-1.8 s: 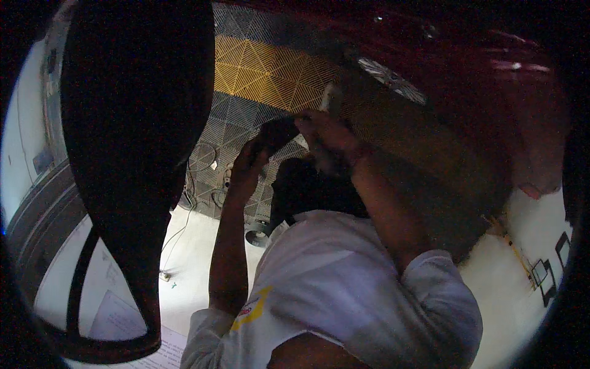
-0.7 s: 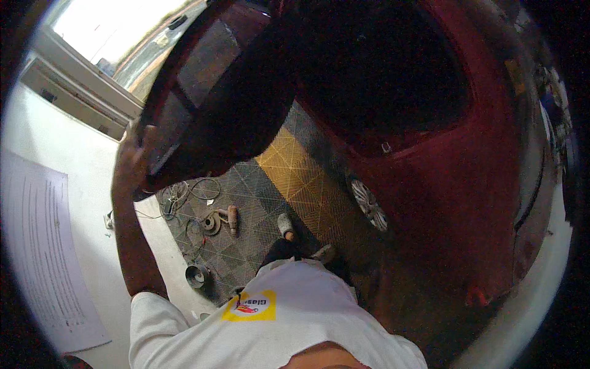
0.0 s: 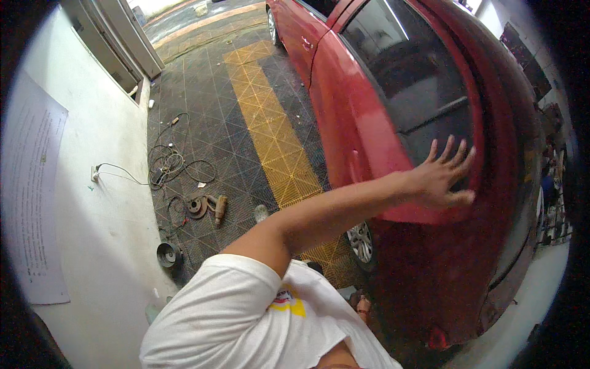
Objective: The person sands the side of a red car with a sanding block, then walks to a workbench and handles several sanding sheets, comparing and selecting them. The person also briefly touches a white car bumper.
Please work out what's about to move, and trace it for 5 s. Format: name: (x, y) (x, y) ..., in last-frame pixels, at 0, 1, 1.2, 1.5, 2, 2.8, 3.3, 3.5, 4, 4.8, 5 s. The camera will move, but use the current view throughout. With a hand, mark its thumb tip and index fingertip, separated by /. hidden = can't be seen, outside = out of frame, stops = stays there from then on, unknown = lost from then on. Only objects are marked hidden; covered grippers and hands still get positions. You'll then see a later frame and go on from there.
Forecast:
black triangular plastic trim: hidden (205, 84) (205, 72) (192, 47) (197, 29) (231, 2) outside outside outside outside outside
worn gray sanding sheet: hidden (223, 111) (219, 92) (215, 57) (209, 34) (235, 10) (248, 4) (252, 4) (256, 3) outside outside
red rear car door: (383, 120) (355, 83) (355, 83) (355, 83) (355, 83) (355, 83) hidden hidden hidden hidden hidden
left hand: (469, 201)/(467, 144) (195, 78)/(204, 79) (199, 65)/(203, 67) (189, 43)/(187, 45) (198, 26)/(197, 28) (232, 1)/outside outside outside outside outside outside
right hand: (361, 291)/(361, 296) (220, 93)/(221, 92) (217, 79)/(218, 76) (210, 49)/(212, 48) (208, 27)/(211, 27) (239, 5)/(241, 7) outside/(258, 2) outside/(265, 1) outside/(270, 1) outside outside

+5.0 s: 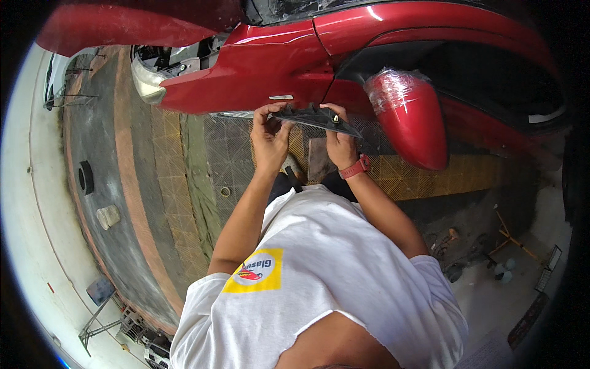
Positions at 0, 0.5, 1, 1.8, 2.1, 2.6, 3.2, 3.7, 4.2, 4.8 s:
black triangular plastic trim: (313, 118) (324, 78) (328, 71) (329, 73) (331, 76) (333, 77) (339, 76) (338, 73) (330, 68) (322, 64)
worn gray sanding sheet: (319, 160) (322, 122) (320, 111) (322, 112) (325, 116) (326, 117) (324, 117) (320, 115) (309, 107) (301, 103)
left hand: (291, 119)/(280, 110) (299, 88)/(292, 82) (300, 79)/(288, 75) (303, 83)/(293, 80) (303, 84)/(295, 81) (302, 86)/(296, 82) (311, 79)/(308, 74) (317, 78)/(310, 70) (313, 75)/(305, 70) (307, 73)/(299, 68)
right hand: (327, 118)/(323, 107) (334, 86)/(333, 90) (335, 77)/(335, 81) (339, 79)/(342, 82) (343, 82)/(345, 85) (344, 84)/(345, 87) (341, 84)/(342, 88) (339, 82)/(340, 86) (334, 78)/(334, 84) (328, 77)/(327, 81)

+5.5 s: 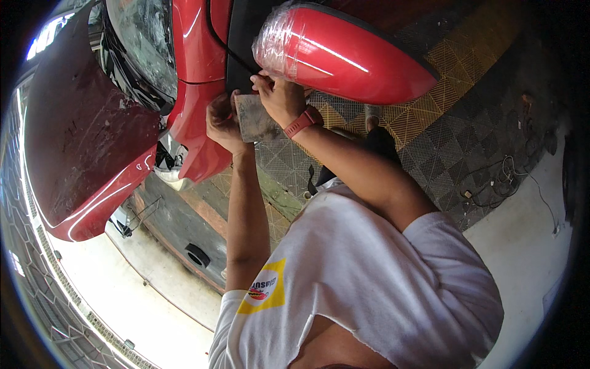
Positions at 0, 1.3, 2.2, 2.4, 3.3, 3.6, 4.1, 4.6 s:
black triangular plastic trim: (238, 76) (248, 141) (277, 168) (304, 206) (317, 229) (312, 214) (306, 241) (259, 196)
worn gray sanding sheet: (255, 119) (318, 160) (517, 56) (496, 15) (507, 54) (517, 101) (501, 144) (491, 161)
red front car door with mirror: outside outside outside outside (467, 1) (512, 54) (471, 153) (457, 165)
left hand: (234, 93)/(228, 98) (252, 150)/(252, 148) (282, 174)/(281, 181) (305, 209)/(306, 216) (321, 235)/(316, 235) (311, 220)/(309, 224) (308, 246)/(307, 247) (264, 204)/(262, 202)
right hand: (253, 78)/(259, 79) (292, 127)/(289, 122) (514, 26)/(503, 25) outside (501, 31)/(498, 26) (511, 80)/(509, 77) (504, 136)/(503, 134) (502, 163)/(500, 156)

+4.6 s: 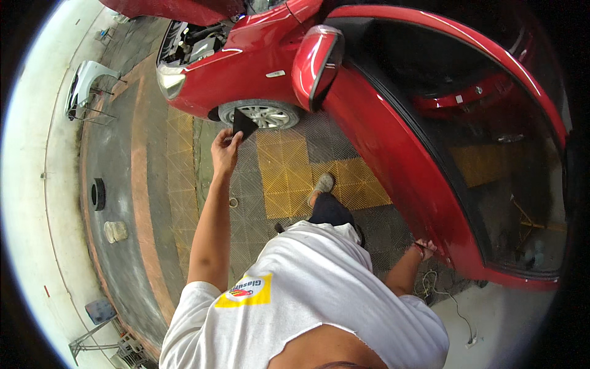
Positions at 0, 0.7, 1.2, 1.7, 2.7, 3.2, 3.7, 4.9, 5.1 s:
black triangular plastic trim: (242, 125) (278, 52) (306, 38) (308, 35) (305, 35) (305, 44) (309, 47) (298, 32) (306, 40)
worn gray sanding sheet: (423, 247) (383, 234) (340, 218) (267, 110) (272, 75) (273, 73) (277, 76) (273, 70) (272, 66)
red front car door with mirror: (415, 152) (405, 121) stops
left hand: (241, 132)/(238, 133) (268, 63)/(267, 61) (295, 46)/(295, 43) (295, 42)/(297, 40) (296, 32)/(294, 30) (305, 14)/(307, 11) (243, 38)/(241, 38) (281, 32)/(286, 19) (274, 50)/(276, 44)
right hand: (434, 251)/(433, 245) (407, 248)/(400, 243) (351, 193)/(343, 199) (280, 84)/(289, 79) (296, 54)/(312, 47) (294, 52)/(317, 51) (296, 53)/(320, 51) (288, 52)/(317, 45) (289, 49)/(316, 46)

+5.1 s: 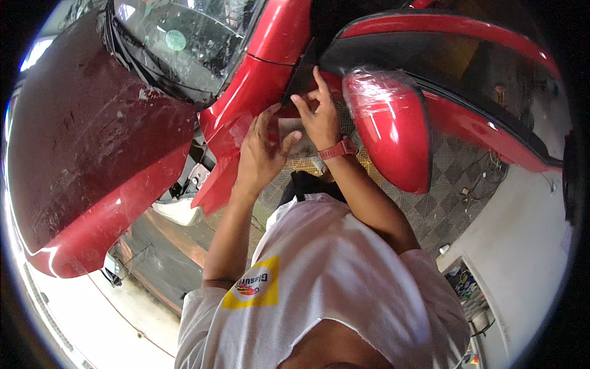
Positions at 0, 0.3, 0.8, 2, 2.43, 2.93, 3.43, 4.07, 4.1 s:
worn gray sanding sheet: (296, 137) (291, 152) (255, 224) (251, 235) (250, 232) (244, 233) (268, 205) (378, 204) (386, 203)
left hand: (298, 130)/(283, 114) (286, 153)/(284, 150) (248, 228)/(245, 224) (245, 235)/(242, 232) (243, 232)/(239, 228) (238, 234)/(235, 229) (262, 207)/(262, 206) (354, 193)/(352, 180) (350, 180)/(346, 166)
right hand: (293, 100)/(317, 70) (298, 96)/(313, 74) (299, 139)/(321, 71) (285, 114)/(313, 57) (303, 127)/(308, 132) (264, 80)/(297, 37) (298, 175)/(307, 148) (387, 209)/(387, 203) (394, 209)/(395, 203)

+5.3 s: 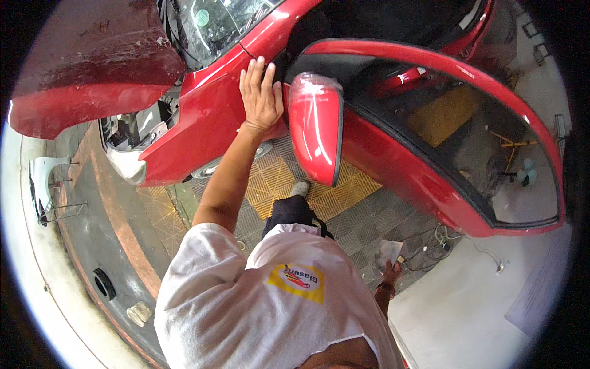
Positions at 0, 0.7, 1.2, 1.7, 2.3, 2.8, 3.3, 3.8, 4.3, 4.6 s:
worn gray sanding sheet: (389, 254) (392, 262) (398, 269) (404, 274) (411, 264) (417, 254) (424, 238) (450, 207) (436, 205) (431, 212)
red front car door with mirror: (419, 161) (419, 161) (419, 161) (444, 186) (442, 177) (422, 108) (402, 51) stops
left hand: (277, 82)/(269, 63) (286, 85)/(296, 70) (339, 201)/(338, 194) (455, 180)/(457, 166) (466, 159)/(460, 154) (456, 86)/(447, 84) (453, 101)/(454, 95) (328, 195)/(317, 196) (352, 261)/(346, 261) (342, 250)/(334, 249)
right hand: (386, 260)/(387, 263) (390, 257)/(390, 260) (402, 246)/(402, 248) (408, 270)/(406, 271) (406, 267)/(403, 269) (423, 255)/(420, 256) (430, 236)/(427, 237) (451, 208)/(449, 207) (438, 203)/(436, 200) (434, 213)/(433, 210)

